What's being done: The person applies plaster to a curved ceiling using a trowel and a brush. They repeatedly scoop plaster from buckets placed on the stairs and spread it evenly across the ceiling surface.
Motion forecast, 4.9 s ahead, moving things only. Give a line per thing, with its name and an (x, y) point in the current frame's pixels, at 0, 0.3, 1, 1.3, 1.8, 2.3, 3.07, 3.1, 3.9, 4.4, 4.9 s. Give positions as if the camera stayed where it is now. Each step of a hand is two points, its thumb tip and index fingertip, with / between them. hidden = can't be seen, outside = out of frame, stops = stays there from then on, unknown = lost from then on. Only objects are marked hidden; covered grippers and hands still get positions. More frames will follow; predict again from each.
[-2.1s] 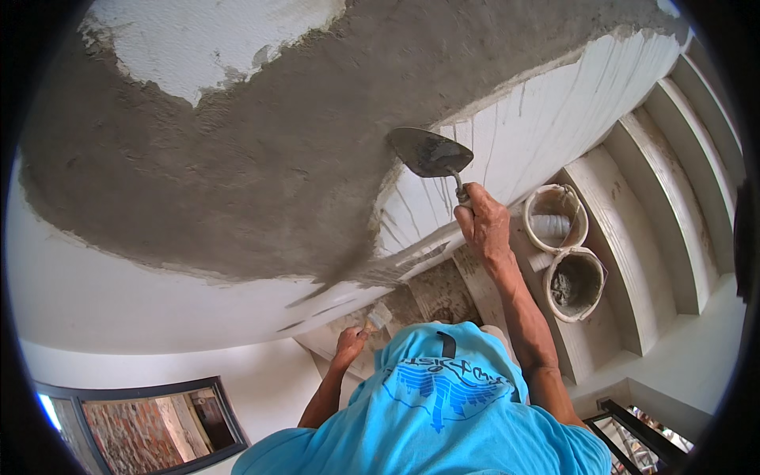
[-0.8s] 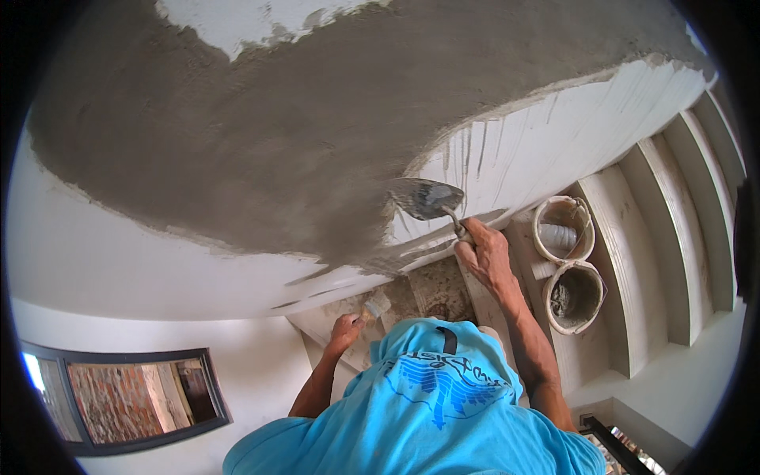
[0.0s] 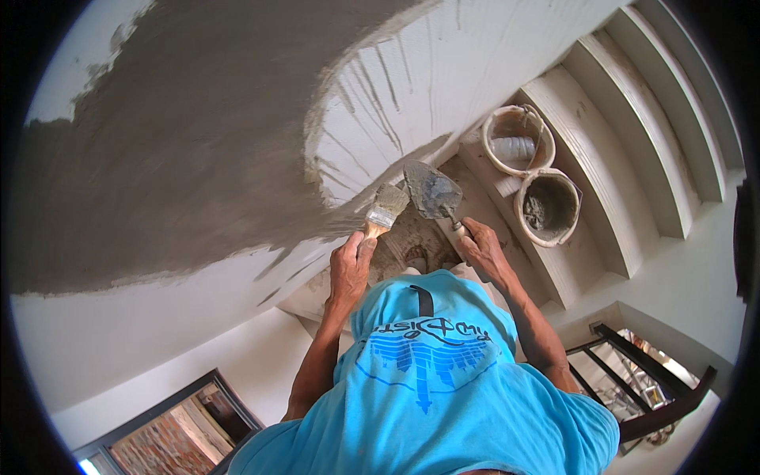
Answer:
pointed metal trowel with wooden handle: (438, 197) (455, 212) (533, 225) (545, 239) (554, 238) (544, 214) (538, 221) (538, 221) (532, 222) (530, 213) (456, 173)
small paint brush: (381, 217) (420, 219) (518, 196) (537, 196) (485, 190) (344, 272) (330, 310) (330, 310) (328, 306) (342, 300) (351, 290)
left hand: (375, 240)/(367, 248) (407, 240)/(396, 240) (496, 200)/(494, 196) (516, 198)/(516, 195) (476, 196)/(461, 196) (337, 279)/(332, 289) (328, 322)/(323, 333) (328, 321)/(323, 333) (325, 314)/(319, 326) (341, 310)/(335, 322) (353, 298)/(353, 306)
right hand: (461, 240)/(464, 237) (469, 256)/(461, 251) (525, 258)/(520, 244) (532, 269)/(530, 264) (546, 274)/(545, 267) (561, 237)/(563, 232) (552, 220)/(550, 221) (552, 221)/(550, 221) (553, 247)/(554, 236) (546, 250)/(549, 236) (507, 209)/(497, 182)

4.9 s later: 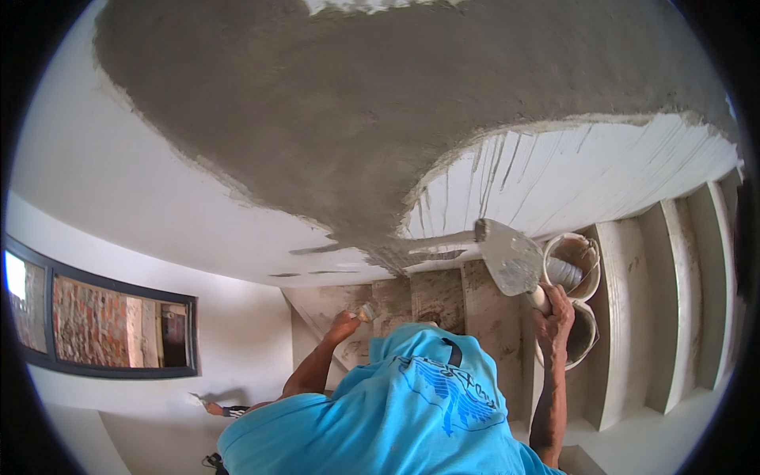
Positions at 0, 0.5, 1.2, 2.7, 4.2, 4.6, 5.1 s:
pointed metal trowel with wooden handle: (515, 264) (444, 197) (433, 173) (445, 143) (408, 117) (437, 84) (455, 85)
right hand: (538, 313)/(543, 287) (483, 265)/(483, 237) (473, 249)/(470, 215) (501, 202)/(493, 180) (476, 174)/(465, 160) (500, 158)/(489, 142) (512, 158)/(508, 142)

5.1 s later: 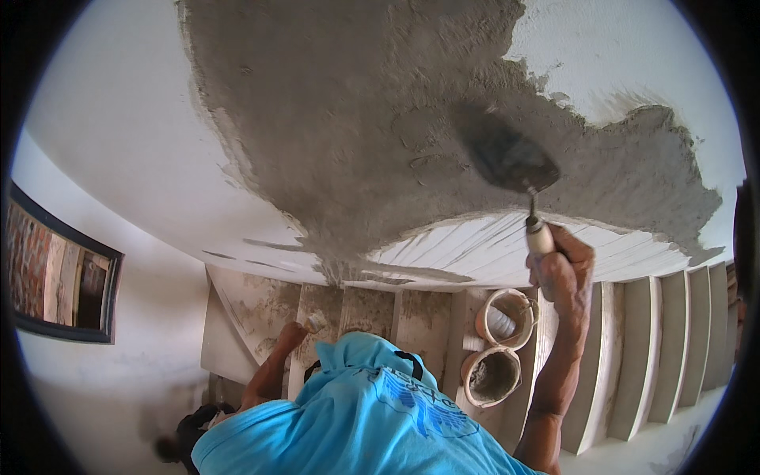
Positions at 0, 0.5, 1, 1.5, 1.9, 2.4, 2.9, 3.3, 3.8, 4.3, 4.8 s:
pointed metal trowel with wooden handle: (518, 163) (473, 191) (469, 193) (476, 196) (525, 185) (523, 179) (469, 183) (524, 151) (481, 147) (468, 155) (484, 168)
right hand: (549, 248)/(534, 224) (511, 259)/(503, 238) (513, 259)/(500, 238) (521, 261)/(506, 241) (552, 251)/(538, 235) (552, 252)/(536, 233) (514, 251)/(505, 223) (558, 246)/(544, 210) (530, 232)/(514, 203) (520, 233)/(504, 208) (527, 243)/(515, 223)

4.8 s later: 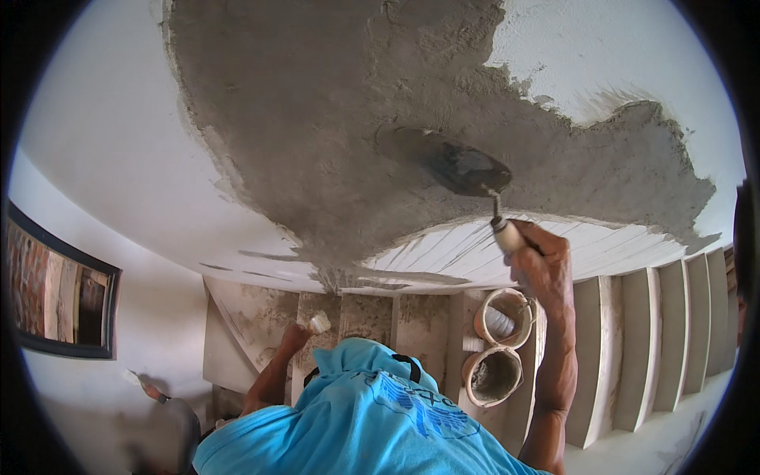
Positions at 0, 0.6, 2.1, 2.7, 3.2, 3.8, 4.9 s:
pointed metal trowel with wooden handle: (476, 173) (482, 187) (495, 189) (477, 192) (486, 198) (469, 212) (468, 188)
right hand: (521, 247)/(509, 227) (518, 259)/(503, 237) (524, 269)/(507, 245) (506, 270)/(490, 246) (509, 274)/(494, 252) (496, 283)/(482, 263) (501, 264)/(485, 244)

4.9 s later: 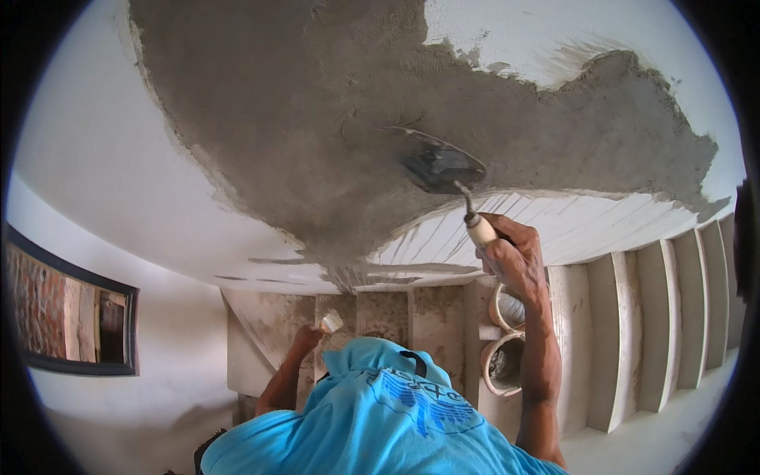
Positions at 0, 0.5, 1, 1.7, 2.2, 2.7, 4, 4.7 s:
pointed metal trowel with wooden handle: (451, 172) (460, 169) (495, 168) (447, 185) (442, 182) (454, 188) (485, 195) (509, 226)
small paint brush: (329, 323) (327, 323) (325, 323) (323, 323) (324, 322) (323, 325) (316, 328) (309, 334)
left hand: (323, 331)/(319, 337) (320, 332)/(317, 337) (318, 332)/(315, 338) (316, 333)/(312, 338) (318, 332)/(315, 337) (316, 335)/(313, 339) (308, 338)/(306, 342) (305, 347)/(302, 347)
right hand: (493, 245)/(476, 226) (498, 248)/(480, 230) (517, 247)/(499, 225) (486, 252)/(471, 235) (479, 248)/(465, 231) (484, 254)/(471, 239) (498, 259)/(483, 240) (512, 289)/(494, 273)

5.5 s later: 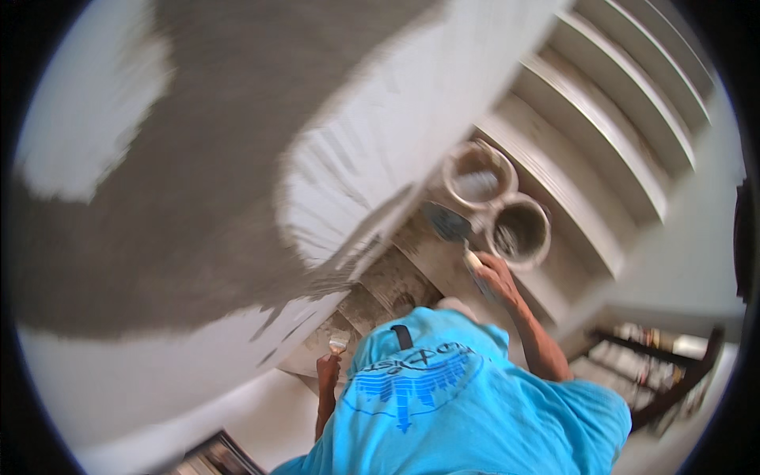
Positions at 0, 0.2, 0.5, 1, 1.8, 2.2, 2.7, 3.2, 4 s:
pointed metal trowel with wooden handle: (455, 228) (509, 230) (525, 244) (517, 247) (517, 247) (512, 245) (464, 216) (276, 222) (220, 222)
small paint brush: (337, 344) (331, 361) (325, 355) (322, 358) (327, 357) (326, 346) (337, 337) (350, 347) (355, 335)
left hand: (339, 357)/(341, 363) (333, 369)/(334, 374) (324, 366)/(326, 372) (320, 369)/(323, 376) (327, 367)/(330, 374) (326, 362)/(328, 368) (339, 346)/(339, 354) (353, 357)/(352, 361) (360, 349)/(357, 353)
right hand: (478, 272)/(474, 266) (517, 278)/(514, 260) (544, 275)/(543, 259) (532, 249)/(532, 247) (531, 251)/(527, 245) (538, 267)/(535, 254) (499, 257)/(495, 231) (369, 253)/(342, 223) (309, 248)/(285, 219)

